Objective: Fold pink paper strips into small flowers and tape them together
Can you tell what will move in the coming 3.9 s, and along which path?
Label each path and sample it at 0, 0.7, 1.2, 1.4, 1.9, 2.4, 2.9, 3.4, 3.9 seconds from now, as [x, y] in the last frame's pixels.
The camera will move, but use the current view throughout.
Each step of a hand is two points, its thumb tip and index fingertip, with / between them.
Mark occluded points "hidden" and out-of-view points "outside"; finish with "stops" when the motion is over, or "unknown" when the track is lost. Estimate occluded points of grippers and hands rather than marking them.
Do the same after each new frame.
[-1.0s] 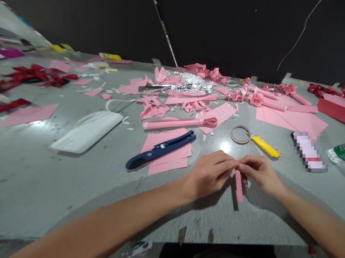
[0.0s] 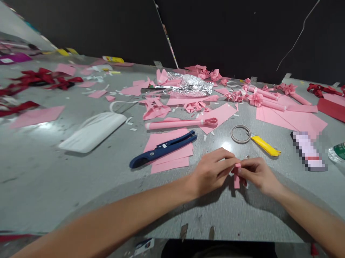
short pink paper strip: [237, 176] [234, 157] [232, 160] [233, 158] [235, 162] [242, 177] stops
left hand: [235, 164]/[243, 165] [235, 157]/[238, 161] [235, 157]/[238, 162] [235, 158]/[237, 163] [241, 166]/[239, 176] [239, 167]/[239, 172] [234, 159]/[233, 163] [237, 163]/[238, 165] [236, 161]/[239, 166]
right hand: [231, 170]/[237, 181] [231, 166]/[239, 180] [229, 167]/[237, 181] [230, 167]/[238, 184] [239, 162]/[241, 168] [237, 165]/[239, 174] [236, 166]/[238, 173] [237, 166]/[236, 176] [237, 165]/[235, 174]

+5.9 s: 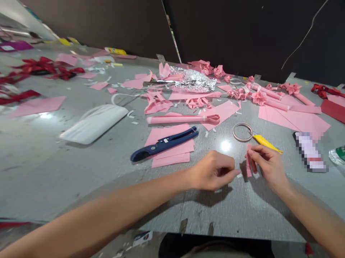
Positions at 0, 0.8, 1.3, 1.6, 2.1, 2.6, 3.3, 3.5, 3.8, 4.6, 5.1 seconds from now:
short pink paper strip: [249, 161] [261, 151] [265, 155] [260, 152] [244, 160] [241, 168] [240, 162] [241, 164] [244, 164] [240, 168] [239, 170]
pink paper tube with looped end: [183, 120] [179, 123] [202, 137] [202, 140] [202, 143] [202, 143] [216, 134] [215, 138] [217, 139] [235, 140] [231, 138]
left hand: [238, 171]/[230, 179] [216, 128]/[218, 125] [233, 152]/[239, 147] [233, 159]/[239, 152] [236, 161]/[241, 157] [236, 161]/[237, 157] [232, 160]/[239, 166] [237, 169]/[239, 171] [241, 171]/[241, 169] [239, 165]/[237, 170] [238, 167]/[236, 169]
right hand: [247, 151]/[247, 156] [262, 154]/[263, 157] [261, 157]/[262, 157] [256, 154]/[256, 152] [244, 156]/[246, 157] [242, 157]/[244, 160] [245, 154]/[245, 158] [242, 156]/[242, 162] [241, 156]/[243, 164] [247, 169]/[245, 171] [241, 172]/[242, 175]

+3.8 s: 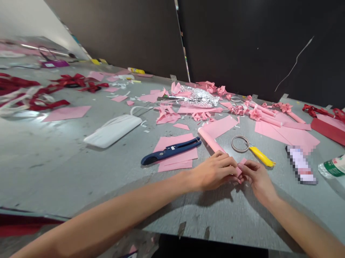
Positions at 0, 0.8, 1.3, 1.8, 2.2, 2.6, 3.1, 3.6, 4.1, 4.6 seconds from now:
short pink paper strip: [240, 172] [236, 174] [235, 176] [233, 177] [234, 178] [234, 178] [233, 172] [234, 174] [236, 165] [233, 163]
pink paper tube with looped end: [217, 148] [232, 148] [228, 147] [226, 147] [224, 148] [224, 148] [227, 146] [231, 146] [234, 143] [235, 144]
left hand: [237, 178]/[237, 177] [235, 172]/[233, 177] [234, 174]/[232, 177] [230, 175]/[229, 177] [228, 176]/[229, 180] [229, 176]/[230, 180] [234, 177]/[235, 174] [234, 174]/[235, 174] [236, 176]/[233, 166] [230, 166]/[234, 165]
right hand: [237, 164]/[239, 173] [241, 175]/[240, 177] [236, 178]/[237, 181] [231, 177]/[233, 181] [230, 177]/[232, 183] [230, 178]/[233, 181] [234, 171]/[235, 180] [231, 176]/[233, 179] [237, 168]/[237, 171] [240, 170]/[238, 172]

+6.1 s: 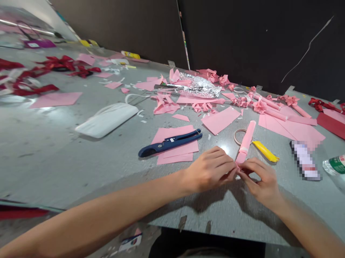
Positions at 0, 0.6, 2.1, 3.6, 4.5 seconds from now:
short pink paper strip: [238, 168] [239, 169] [234, 156] [234, 157] [234, 169]
pink paper tube with looped end: [246, 143] [243, 142] [263, 155] [266, 169] [266, 167]
left hand: [236, 167]/[236, 172] [238, 169]/[240, 167] [236, 159]/[236, 157] [235, 162]/[235, 159] [236, 178]/[230, 171]
right hand: [239, 171]/[236, 171] [240, 170]/[236, 170] [250, 159]/[243, 150] [241, 167]/[243, 161] [239, 174]/[234, 171]

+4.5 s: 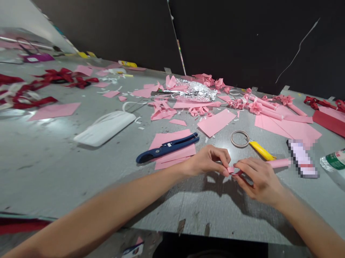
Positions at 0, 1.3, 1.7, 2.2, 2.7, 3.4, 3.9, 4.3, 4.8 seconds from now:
short pink paper strip: [231, 170] [221, 137] [222, 143] [221, 145] [221, 147] [218, 149] [218, 148] [218, 139] [218, 136]
pink paper tube with looped end: [261, 166] [256, 147] [252, 149] [255, 149] [257, 152] [255, 149] [254, 146] [253, 147] [251, 148]
left hand: [232, 179]/[226, 172] [222, 140]/[222, 136] [224, 145]/[226, 139] [227, 153]/[232, 141] [226, 153]/[231, 146] [230, 154]/[231, 149] [230, 154]/[232, 145] [227, 147]/[226, 137] [220, 134]/[220, 133]
right hand: [236, 175]/[231, 173] [254, 150]/[250, 137] [253, 152]/[246, 143] [253, 151]/[246, 143] [252, 153]/[245, 150] [252, 152]/[244, 145] [256, 150]/[247, 141] [253, 150]/[248, 142] [254, 151]/[251, 147]

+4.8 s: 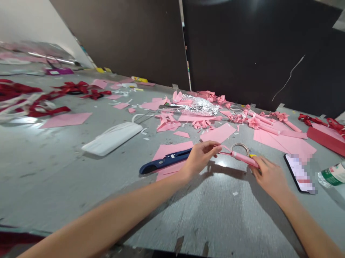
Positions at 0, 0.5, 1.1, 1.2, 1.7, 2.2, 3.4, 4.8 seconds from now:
short pink paper strip: [220, 149] [219, 148] [222, 150] [221, 150] [231, 139] [234, 136] [246, 133] [246, 133]
pink paper tube with looped end: [251, 161] [253, 160] [257, 159] [257, 159] [261, 154] [262, 157] [265, 151] [265, 151]
left hand: [222, 147]/[221, 146] [222, 147]/[221, 148] [225, 154]/[223, 149] [225, 155]/[223, 150] [224, 151]/[223, 142] [221, 144]/[221, 148] [230, 167]/[232, 169] [191, 161]/[189, 162]
right hand: [253, 164]/[250, 160] [251, 162]/[254, 160] [261, 161]/[262, 163] [260, 161]/[261, 163] [263, 155]/[267, 161] [257, 157]/[265, 167] [247, 166]/[237, 163] [242, 169]/[236, 169]

